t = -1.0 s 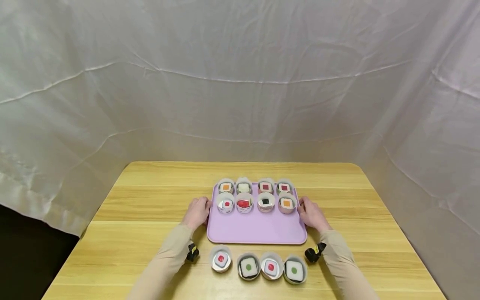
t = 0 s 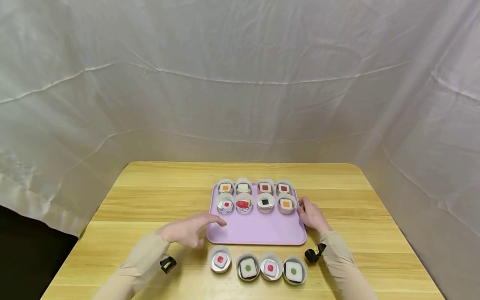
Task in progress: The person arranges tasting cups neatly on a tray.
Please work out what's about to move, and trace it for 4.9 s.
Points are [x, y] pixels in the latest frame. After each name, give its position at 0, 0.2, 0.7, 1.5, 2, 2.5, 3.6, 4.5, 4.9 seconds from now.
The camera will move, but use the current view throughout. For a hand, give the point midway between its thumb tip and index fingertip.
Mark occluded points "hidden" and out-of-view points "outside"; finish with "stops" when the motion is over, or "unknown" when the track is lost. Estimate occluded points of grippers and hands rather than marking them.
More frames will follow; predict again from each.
tasting cup with red-dot sushi: [220, 260] [220, 260] [220, 260] [221, 260] [221, 259] [222, 249] [223, 224] stops
left hand: [214, 233] [217, 244] [224, 262] [227, 262] [226, 260] [226, 249] [229, 225] [227, 223] [226, 221]

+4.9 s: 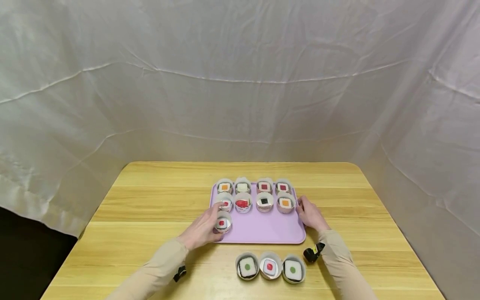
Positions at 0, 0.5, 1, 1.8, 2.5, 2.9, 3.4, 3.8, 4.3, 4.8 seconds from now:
tasting cup with green-dot sushi: [247, 267] [247, 267] [247, 267] [247, 267] [247, 267] [248, 267] [247, 261] [246, 251] [244, 233] [245, 220]
left hand: [226, 220] [224, 218] [222, 217] [245, 262] [253, 273] [252, 271] [251, 264] [250, 254] [249, 235] [250, 221]

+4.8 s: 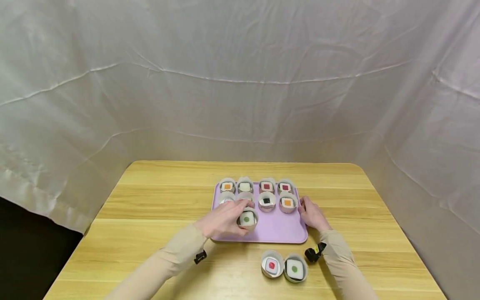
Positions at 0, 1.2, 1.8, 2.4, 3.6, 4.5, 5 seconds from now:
left hand: [252, 220] [250, 220] [248, 220] [249, 215] [247, 203] [213, 199] [215, 203]

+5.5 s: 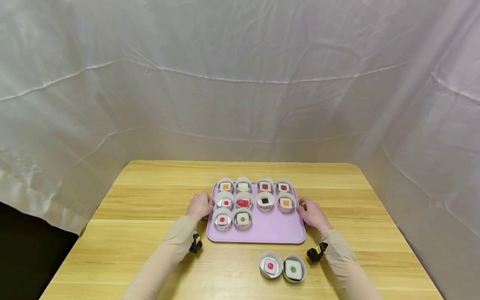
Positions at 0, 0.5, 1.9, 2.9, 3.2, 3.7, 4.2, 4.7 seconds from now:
right hand: [299, 206] [301, 198] [262, 257] [257, 268] [261, 271] [266, 267] [266, 261] [266, 237]

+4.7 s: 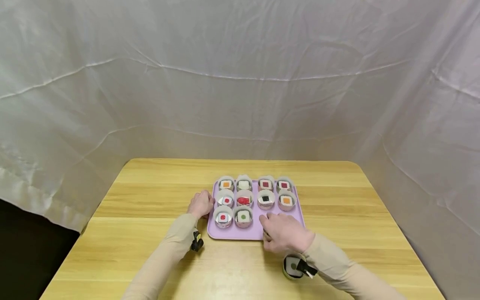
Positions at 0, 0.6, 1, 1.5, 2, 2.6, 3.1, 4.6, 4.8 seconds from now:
right hand: [267, 235] [271, 215] [270, 212] [267, 213] [266, 216] [265, 216] [265, 215] [289, 222] [296, 232]

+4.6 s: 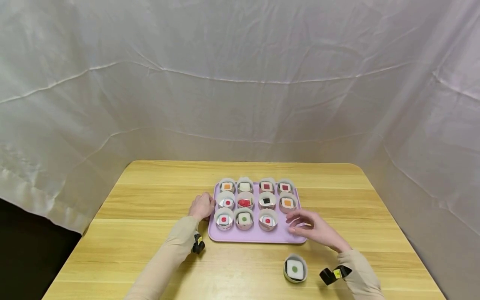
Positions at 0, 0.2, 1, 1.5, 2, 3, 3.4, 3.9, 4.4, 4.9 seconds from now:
tasting cup with green-dot sushi: [295, 269] [295, 269] [295, 269] [295, 269] [294, 268] [285, 263] [285, 263] [286, 256] [289, 244] [292, 226]
right hand: [290, 225] [297, 234] [303, 260] [297, 267] [293, 271] [283, 269] [283, 268] [283, 261] [285, 248] [288, 229]

